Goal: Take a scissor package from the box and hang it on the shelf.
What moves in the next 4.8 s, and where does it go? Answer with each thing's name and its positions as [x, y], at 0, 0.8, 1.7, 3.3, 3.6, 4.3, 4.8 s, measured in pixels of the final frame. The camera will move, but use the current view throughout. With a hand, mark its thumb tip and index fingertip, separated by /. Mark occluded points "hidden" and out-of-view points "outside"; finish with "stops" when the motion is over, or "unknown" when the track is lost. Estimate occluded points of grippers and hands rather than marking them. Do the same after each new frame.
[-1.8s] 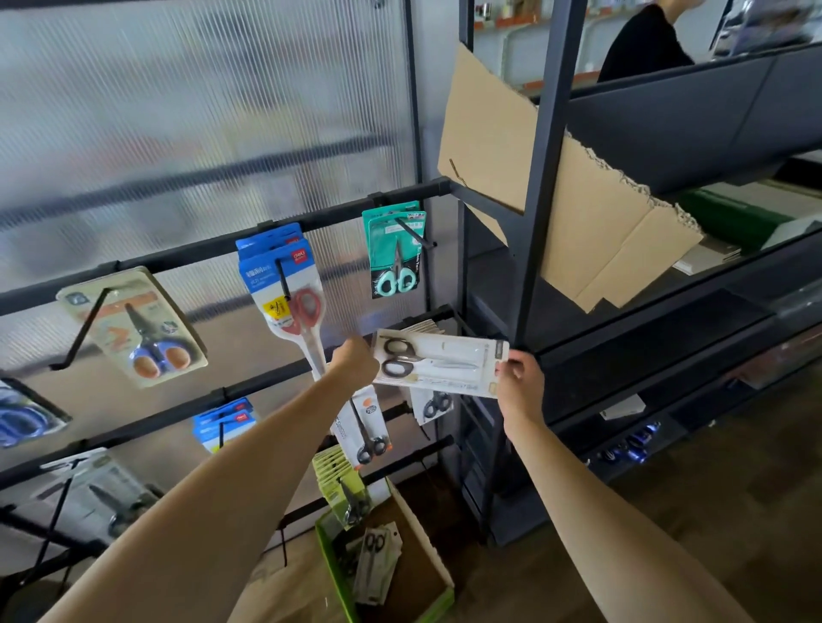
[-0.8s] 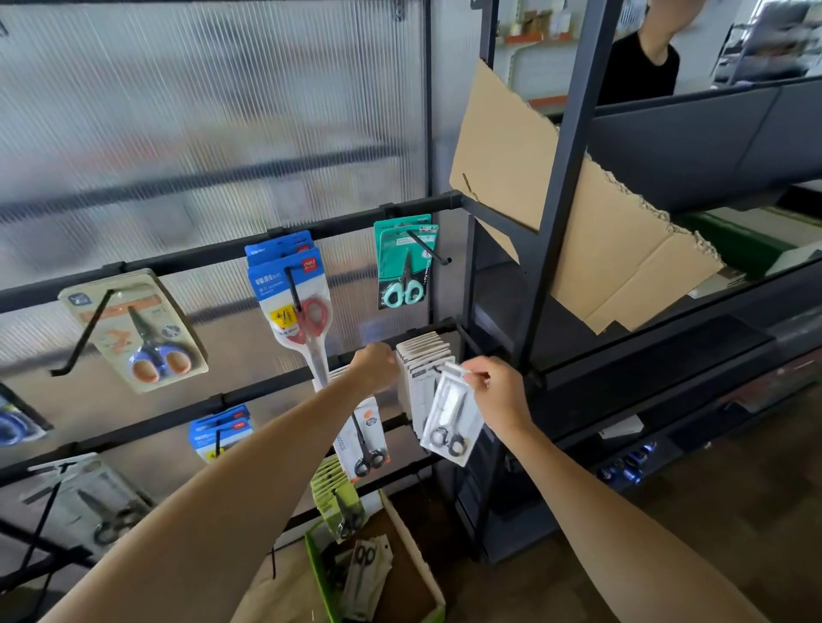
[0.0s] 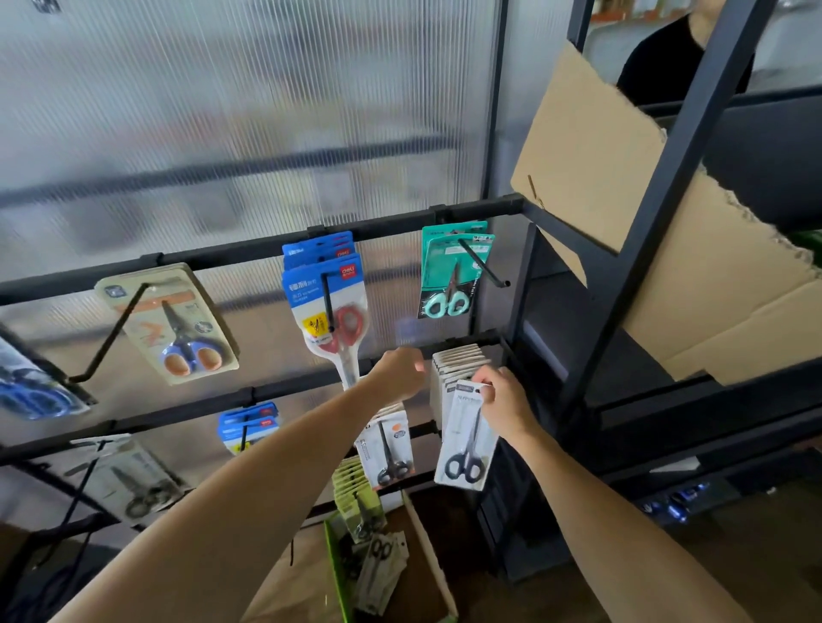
white package of black-handled scissors: [467, 435] [469, 415] stops
white package of black-handled scissors: [379, 573] [379, 573] hidden [381, 569] [380, 550] [382, 568] [413, 570]
yellow-green scissors package: hidden hidden hidden [397, 582] [388, 594] [391, 618] outside
left hand: [416, 371]/[419, 370] [442, 401]/[446, 397] [407, 599]/[405, 577] [382, 595]/[372, 590] [368, 558]/[363, 550] [370, 593]/[372, 588] [406, 592]/[404, 583]
right hand: [492, 390]/[477, 388] [498, 428]/[497, 422] outside [389, 616]/[391, 617] [389, 610]/[392, 610] outside outside/[442, 622]

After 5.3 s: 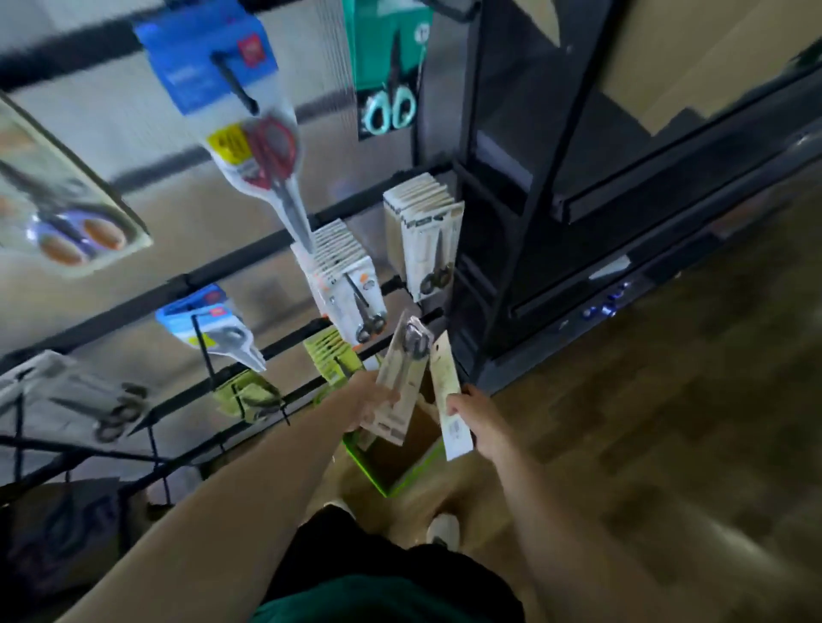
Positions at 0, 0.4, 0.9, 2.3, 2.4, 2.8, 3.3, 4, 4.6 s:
white package of black-handled scissors: [399, 375] [381, 364] [387, 354] [315, 370] [311, 383] [285, 449] [269, 469] [293, 426] [291, 422]
yellow-green scissors package: [451, 394] [444, 379] [453, 350] [377, 315] [374, 327] [367, 406] [359, 460] [365, 403] [352, 392]
left hand: [396, 397]/[392, 388] [375, 398]/[377, 364] [394, 353]/[391, 329] [324, 352]/[315, 339] [318, 367]/[310, 354] [293, 431]/[283, 420] [280, 455]/[275, 443] [302, 417]/[300, 407] [300, 411]/[296, 402]
right hand: [454, 414]/[450, 404] [426, 380]/[433, 386] [411, 376]/[471, 331] [372, 323]/[369, 308] [369, 337]/[365, 321] [350, 401]/[351, 400] [341, 443]/[355, 434] [356, 386]/[362, 391] [349, 371]/[357, 374]

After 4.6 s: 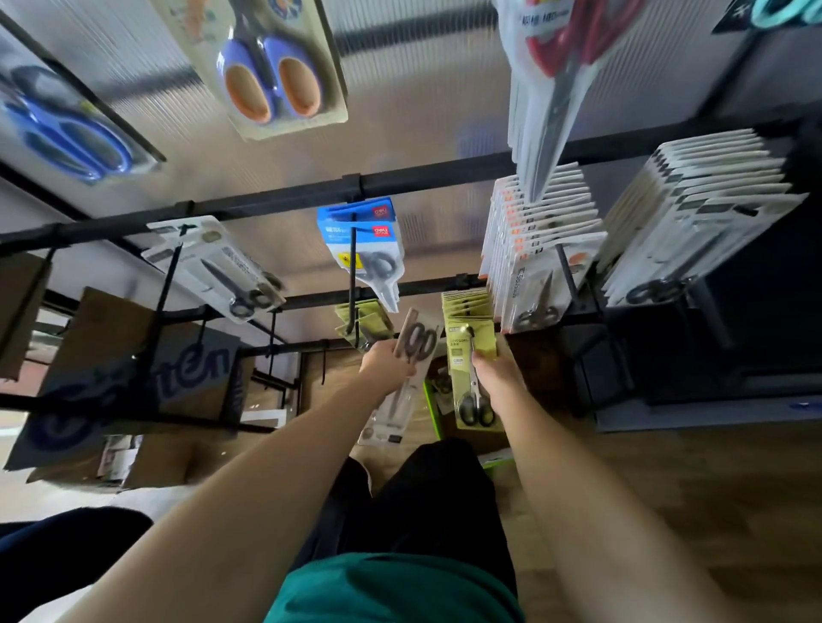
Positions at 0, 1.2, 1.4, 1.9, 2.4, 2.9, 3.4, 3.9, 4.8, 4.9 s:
white package of black-handled scissors: [401, 379] [399, 409] [401, 401] [409, 420] [422, 426] [419, 401] [526, 402] [603, 392] [645, 375] [657, 370]
yellow-green scissors package: [473, 374] [472, 333] stops
left hand: [414, 373]/[413, 360] [411, 406]/[417, 386] [406, 405]/[414, 388] [382, 386]/[371, 388] [392, 396]/[420, 357] [430, 394]/[433, 379] [540, 398]/[532, 373] [617, 375]/[596, 377] [645, 366]/[633, 355] [666, 352]/[647, 347]
right hand: [479, 350]/[484, 355] [445, 389]/[453, 392] [425, 416]/[424, 421] [422, 439]/[430, 442] [427, 434]/[439, 410] [468, 405]/[488, 391] [642, 424]/[667, 406] [701, 373]/[707, 374] [758, 356]/[767, 363] [771, 350]/[785, 360]

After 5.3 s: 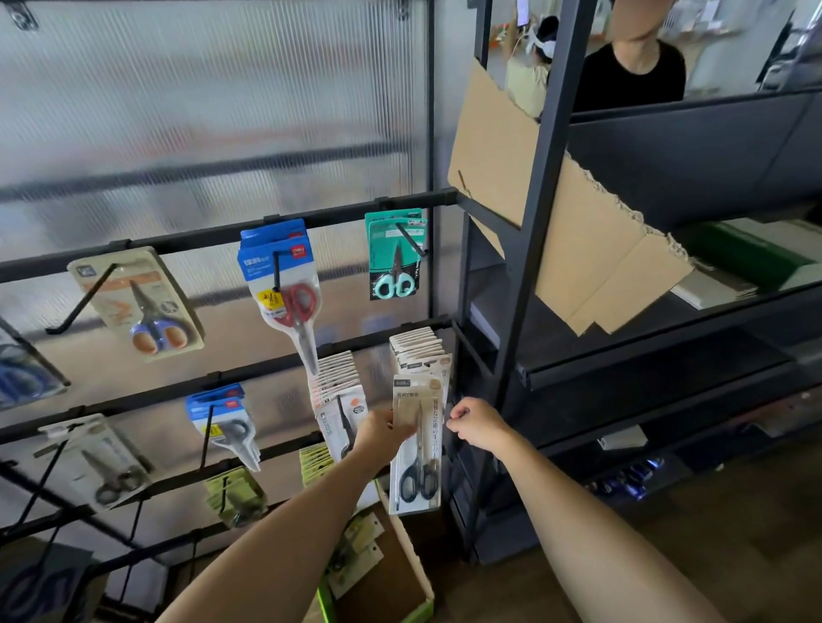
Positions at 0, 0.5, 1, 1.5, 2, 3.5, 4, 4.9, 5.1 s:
white package of black-handled scissors: [416, 444] [421, 424] [427, 420] [424, 414] [423, 396] hidden hidden hidden hidden
yellow-green scissors package: hidden hidden hidden hidden hidden [353, 542] [353, 542] [359, 558] [362, 584]
yellow-green scissors package: [356, 568] [356, 568] [356, 568] [356, 568] [356, 568] [356, 568] [356, 568] [366, 586] [382, 600]
left hand: [418, 422]/[411, 431] [418, 416]/[417, 411] [421, 397]/[417, 415] [417, 395]/[416, 412] [413, 396]/[409, 404] [341, 583]/[335, 578] [342, 579]/[339, 569] [346, 586]/[340, 559] [350, 600]/[345, 571]
right hand: [448, 423]/[454, 424] [451, 416]/[455, 413] [454, 414]/[457, 411] [453, 419]/[455, 416] [454, 432]/[458, 434] [359, 619]/[369, 612] [349, 601]/[357, 607] [354, 604]/[357, 612] [364, 608]/[366, 622]

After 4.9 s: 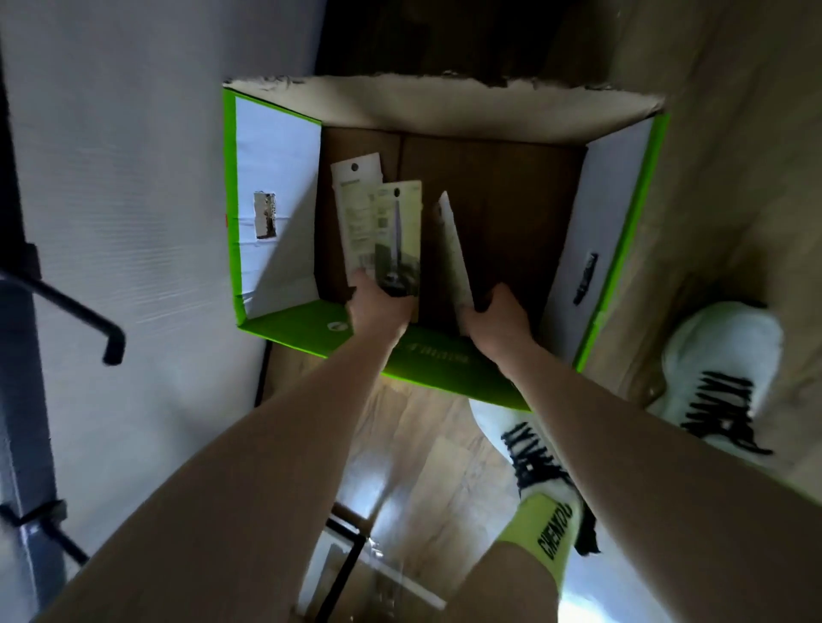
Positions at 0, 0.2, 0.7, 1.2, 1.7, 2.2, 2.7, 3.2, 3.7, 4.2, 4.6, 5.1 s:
yellow-green scissors package: [397, 244] [443, 276] [459, 383] hidden hidden hidden hidden hidden hidden hidden hidden hidden
yellow-green scissors package: [453, 263] [520, 258] [653, 425] hidden hidden hidden hidden hidden hidden hidden hidden hidden
left hand: [423, 299]/[373, 279] [452, 317]/[397, 290] [493, 416]/[427, 397] unknown
right hand: [461, 303]/[477, 300] [493, 308]/[516, 312] [606, 395]/[635, 407] unknown

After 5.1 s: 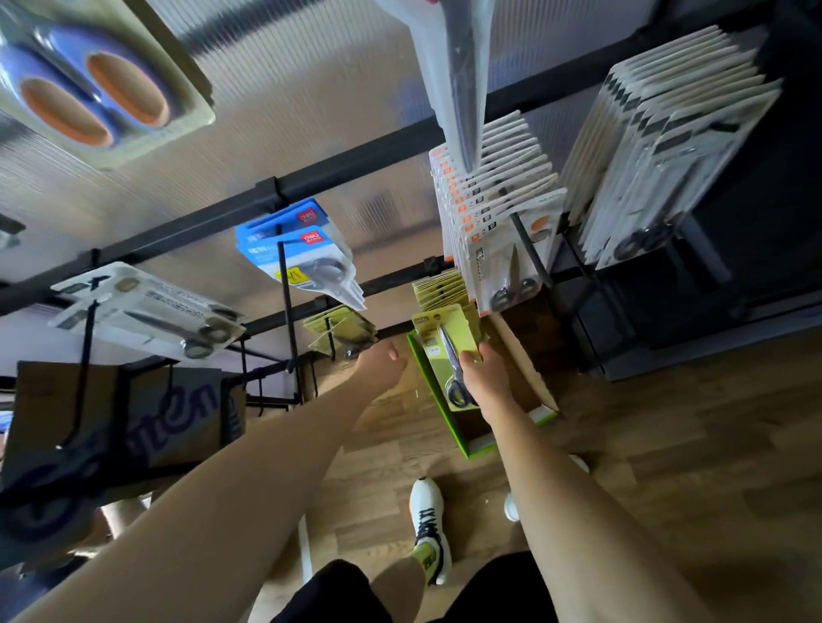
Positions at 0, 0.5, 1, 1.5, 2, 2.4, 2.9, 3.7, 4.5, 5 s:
yellow-green scissors package: [450, 357] [456, 353] [453, 335] stops
yellow-green scissors package: [466, 350] [466, 350] [466, 350] [466, 350] [466, 350] [471, 350] [473, 378] [554, 414] [383, 427] [351, 400]
left hand: [402, 359]/[397, 359] [406, 355]/[403, 360] [447, 406]/[437, 404] [485, 416]/[478, 396] [464, 397]/[461, 384] [466, 376]/[455, 350] [466, 402]/[468, 392] [519, 445]/[514, 419] [317, 439]/[323, 425] [285, 403]/[288, 387]
right hand: [465, 355]/[467, 347] [472, 349]/[476, 351] [509, 394]/[520, 389] [516, 431]/[524, 422] [484, 416]/[493, 410] [481, 405]/[496, 402] [483, 417]/[490, 412] [558, 425]/[558, 419] [391, 422]/[400, 407] [365, 400]/[376, 391]

